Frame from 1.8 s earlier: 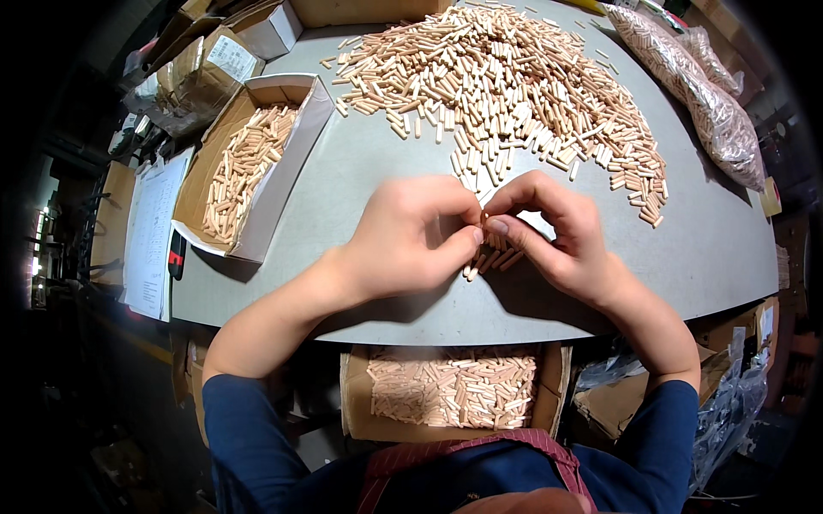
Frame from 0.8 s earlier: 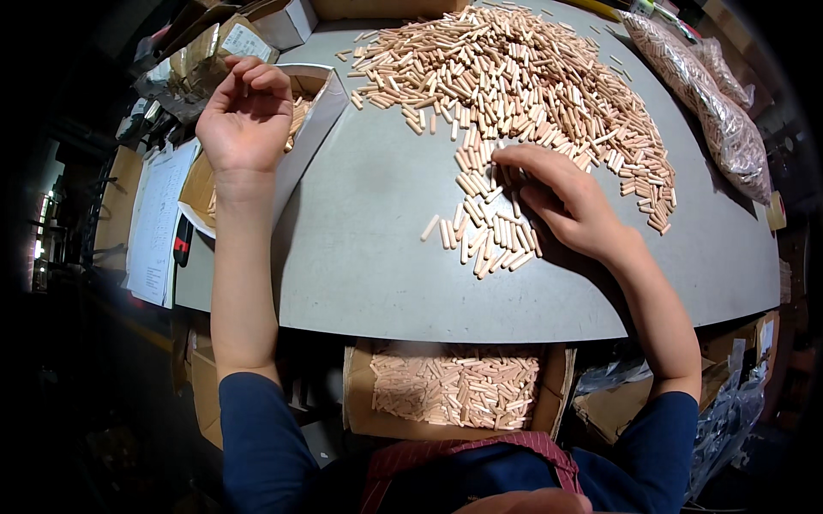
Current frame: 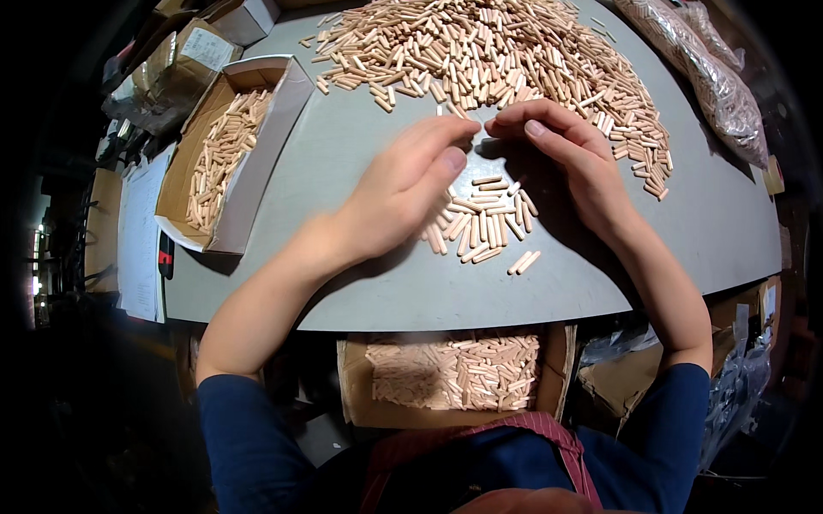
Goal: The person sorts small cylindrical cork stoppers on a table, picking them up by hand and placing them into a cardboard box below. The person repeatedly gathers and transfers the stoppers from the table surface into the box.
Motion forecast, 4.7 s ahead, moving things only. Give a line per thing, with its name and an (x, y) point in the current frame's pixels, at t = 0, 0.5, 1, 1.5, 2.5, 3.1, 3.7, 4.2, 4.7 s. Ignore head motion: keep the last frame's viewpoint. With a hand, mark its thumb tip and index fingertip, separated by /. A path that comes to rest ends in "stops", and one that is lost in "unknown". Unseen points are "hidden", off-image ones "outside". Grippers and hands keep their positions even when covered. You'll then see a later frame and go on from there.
bunch of cork stoppers: (481, 221) (470, 226) (463, 242) (465, 273) (468, 269) (466, 353) hidden hidden hidden
left hand: (458, 155)/(472, 129) (427, 122)/(471, 150) (395, 143)/(405, 146) (412, 265)/(435, 277) (414, 154)/(434, 156) (441, 320)/(462, 330) (398, 103)/(393, 61) (440, 135)/(430, 82) (416, 123)/(423, 102)
right hand: (532, 126)/(504, 121) (516, 155)/(479, 159) (540, 157)/(523, 150) (551, 256)/(519, 255) (526, 160)/(511, 154) (532, 325)/(496, 329) (523, 109)/(529, 66) (494, 148)/(496, 88) (487, 159)/(490, 108)

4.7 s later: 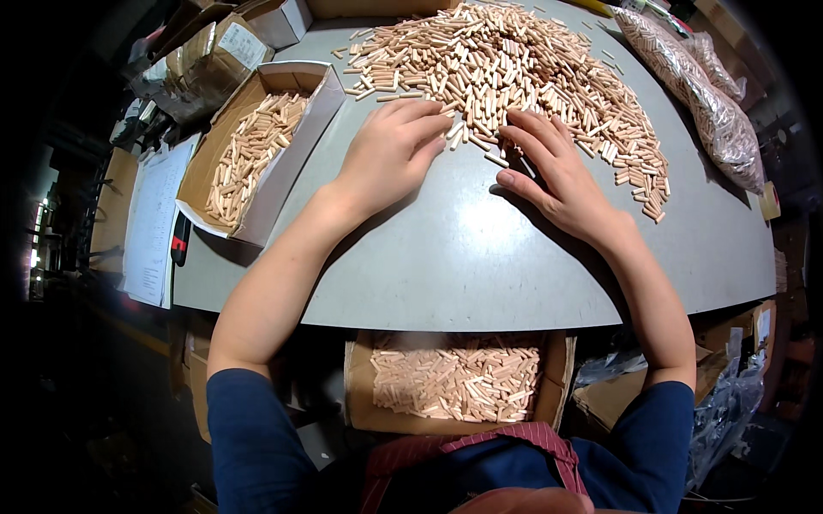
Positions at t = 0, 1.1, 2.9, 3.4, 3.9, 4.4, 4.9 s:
small cylindrical cork stopper: hidden (470, 146) (494, 195) (493, 203) (495, 190) (495, 193) hidden
left hand: (439, 141)/(446, 121) (456, 140)/(474, 142) (482, 194)/(480, 190) (485, 201)/(478, 198) (489, 183)/(488, 189) (492, 178)/(489, 183) (253, 57)/(269, 37)
right hand: (502, 179)/(507, 132) (513, 174)/(512, 140) (503, 199)/(492, 179) (499, 221)/(498, 213) (501, 209)/(496, 209) (501, 193)/(494, 213) (555, 126)/(545, 113)

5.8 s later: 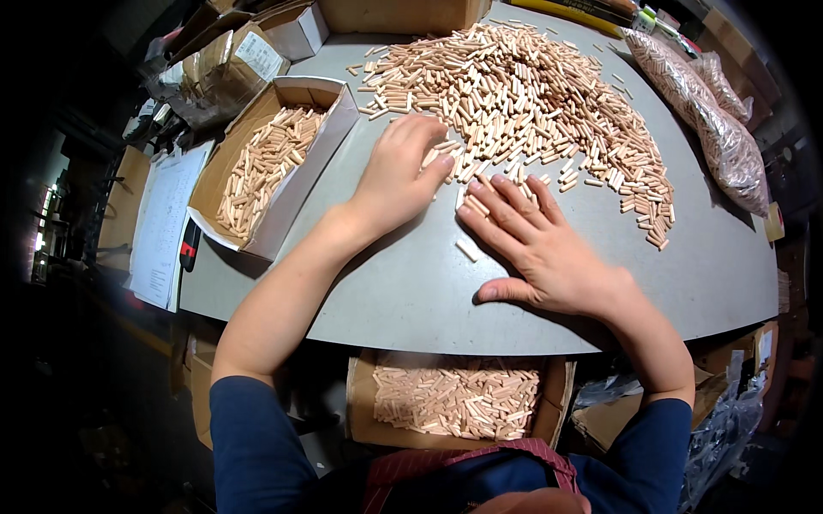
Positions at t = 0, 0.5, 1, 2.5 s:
bunch of cork stoppers: (495, 190) (495, 225) (523, 252) (516, 260)
left hand: (446, 158)/(443, 130) (450, 167)/(446, 142) (492, 251)/(512, 209) (487, 218)/(504, 204)
right hand: (481, 294)/(473, 210) (674, 450)/(620, 415) (712, 447)/(655, 398) (718, 388)/(654, 396)

